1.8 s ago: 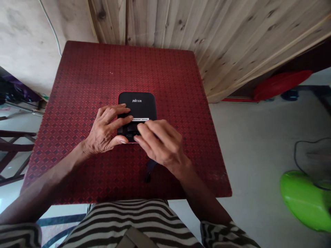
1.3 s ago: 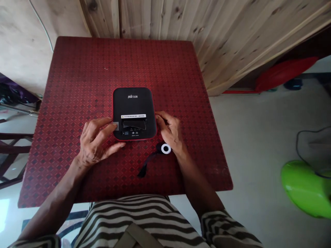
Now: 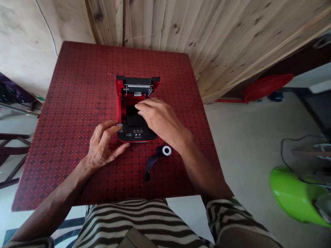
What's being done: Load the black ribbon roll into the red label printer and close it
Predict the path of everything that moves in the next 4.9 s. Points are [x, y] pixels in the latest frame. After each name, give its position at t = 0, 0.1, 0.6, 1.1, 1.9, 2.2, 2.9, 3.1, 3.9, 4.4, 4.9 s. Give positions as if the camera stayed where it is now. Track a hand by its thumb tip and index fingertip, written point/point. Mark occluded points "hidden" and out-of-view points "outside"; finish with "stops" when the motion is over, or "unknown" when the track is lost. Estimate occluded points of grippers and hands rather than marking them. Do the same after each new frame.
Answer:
black ribbon roll with white core: [134, 114] [134, 114] [134, 113] [163, 107] [176, 118] stops
black ribbon roll with white core: [164, 151] [164, 151] [164, 151] [164, 151] [164, 151] [165, 148] [134, 114] [137, 116] [135, 117] hidden hidden
left hand: [128, 143]/[122, 126] [129, 144]/[121, 124] [131, 144]/[123, 122] [131, 145]/[124, 122] [131, 145]/[125, 122] [130, 144]/[126, 122] [129, 145]/[124, 122] [130, 145]/[124, 122] [120, 100]/[107, 61] [129, 135]/[135, 117] [134, 150]/[136, 119]
right hand: [141, 111]/[135, 112] [136, 111]/[131, 111] [134, 115]/[130, 112] [161, 114]/[161, 105] [183, 133]/[187, 124] [164, 154]/[163, 143] [139, 115]/[134, 116] [138, 114]/[135, 115] [144, 126]/[137, 130] [143, 136]/[133, 135] [143, 139]/[136, 134]

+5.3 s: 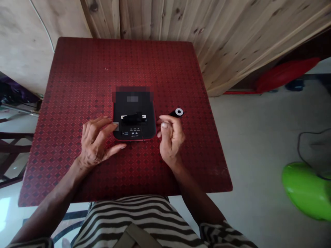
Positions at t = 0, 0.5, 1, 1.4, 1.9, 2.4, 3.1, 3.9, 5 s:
black ribbon roll with white core: [177, 114] [177, 114] [177, 114] [177, 114] [177, 114] [177, 114] [177, 114] [187, 112] [132, 112]
black ribbon roll with white core: hidden hidden [132, 114] [132, 114] [132, 112] [145, 109] [166, 145] stops
left hand: [126, 145]/[119, 124] [124, 142]/[118, 126] [125, 141]/[117, 127] [125, 143]/[116, 124] [128, 143]/[114, 117] [128, 143]/[114, 116] [129, 143]/[117, 117] [127, 142]/[117, 117] [134, 141]/[127, 120]
right hand: [164, 124]/[158, 118] [159, 126]/[149, 119] [160, 126]/[149, 118] [149, 110]/[140, 108] [134, 112]/[130, 112] [146, 117]/[141, 108] [169, 151]/[168, 137] [179, 121]/[184, 111] [133, 108]/[130, 110]

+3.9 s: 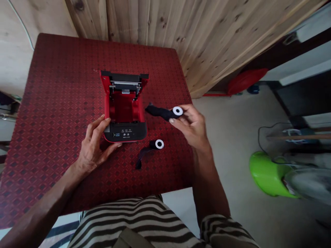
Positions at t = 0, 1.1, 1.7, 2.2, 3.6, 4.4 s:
black ribbon roll with white core: [175, 112] [123, 114] [122, 116] hidden hidden [124, 116]
left hand: [120, 144]/[109, 119] [128, 143]/[119, 121] [118, 141]/[116, 117] [116, 108]/[123, 99] [115, 143]/[109, 126] [119, 145]/[108, 127]
right hand: [168, 121]/[172, 111] [124, 109]/[122, 112] [124, 126]/[121, 126] [134, 129]/[124, 128] [146, 119]/[138, 119] [145, 121]/[138, 120]

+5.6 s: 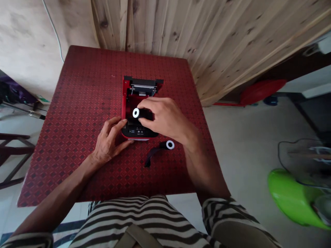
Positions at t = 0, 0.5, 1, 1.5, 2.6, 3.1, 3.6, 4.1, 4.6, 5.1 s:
black ribbon roll with white core: [142, 114] [178, 120] stops
black ribbon roll with white core: [168, 145] [168, 145] [168, 145] [159, 121] [140, 114] [140, 119] hidden hidden hidden hidden
left hand: [133, 140]/[128, 119] [133, 139]/[128, 119] [133, 138]/[128, 118] [133, 140]/[127, 119] [133, 143]/[126, 119] [139, 85]/[131, 64] [132, 135]/[139, 114] [136, 143]/[140, 114] [132, 139]/[131, 123] [130, 139]/[128, 123]
right hand: [143, 114]/[138, 112] [174, 123]/[178, 117] [172, 149]/[175, 138] [162, 128]/[156, 118] [145, 111]/[134, 113] [150, 126]/[147, 131] [151, 134]/[146, 134] [150, 136]/[147, 133] [156, 140]/[157, 128] [150, 140]/[155, 129]

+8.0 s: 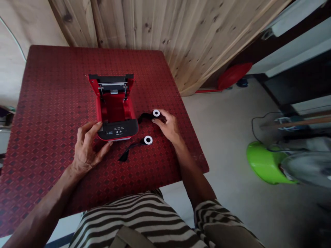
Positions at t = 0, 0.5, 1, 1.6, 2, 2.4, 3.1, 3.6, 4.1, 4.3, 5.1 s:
black ribbon roll with white core: [155, 114] [129, 114] [118, 115] [111, 114] [113, 114] hidden hidden hidden hidden hidden [114, 114]
left hand: [111, 142]/[101, 123] [111, 143]/[101, 124] [111, 143]/[101, 124] [107, 145]/[93, 121] [98, 86]/[89, 62] [106, 126]/[112, 113] [110, 147]/[107, 117] [109, 142]/[102, 126] [112, 141]/[102, 128] [112, 142]/[101, 128] [113, 141]/[100, 122]
right hand: [152, 119]/[152, 111] [131, 124]/[129, 115] [119, 113]/[116, 115] [113, 130]/[109, 123] [122, 123]/[118, 130] [126, 131]/[119, 134] [138, 119]/[134, 116] [138, 114]/[133, 116] [138, 116]/[132, 118] [138, 115]/[132, 118] [115, 108]/[112, 112]

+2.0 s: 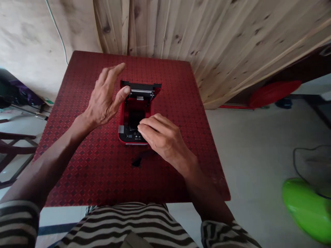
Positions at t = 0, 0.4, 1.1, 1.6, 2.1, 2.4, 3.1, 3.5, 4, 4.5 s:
black ribbon roll with white core: [136, 118] hidden hidden hidden hidden hidden [134, 117] [136, 117] [179, 120] [174, 126]
left hand: [130, 91]/[125, 68] [128, 129]/[135, 117] [129, 149]/[131, 120] [126, 144]/[124, 127] [129, 143]/[123, 129] [128, 144]/[122, 130] [130, 144]/[122, 124] stops
right hand: [143, 129]/[137, 134] [145, 136]/[138, 138] [160, 127]/[156, 124] [159, 122]/[153, 123] [159, 123]/[152, 125] [159, 123]/[152, 124] [136, 112]/[132, 115] [137, 116]/[132, 114] [175, 125]/[178, 118] [179, 140]/[184, 131]

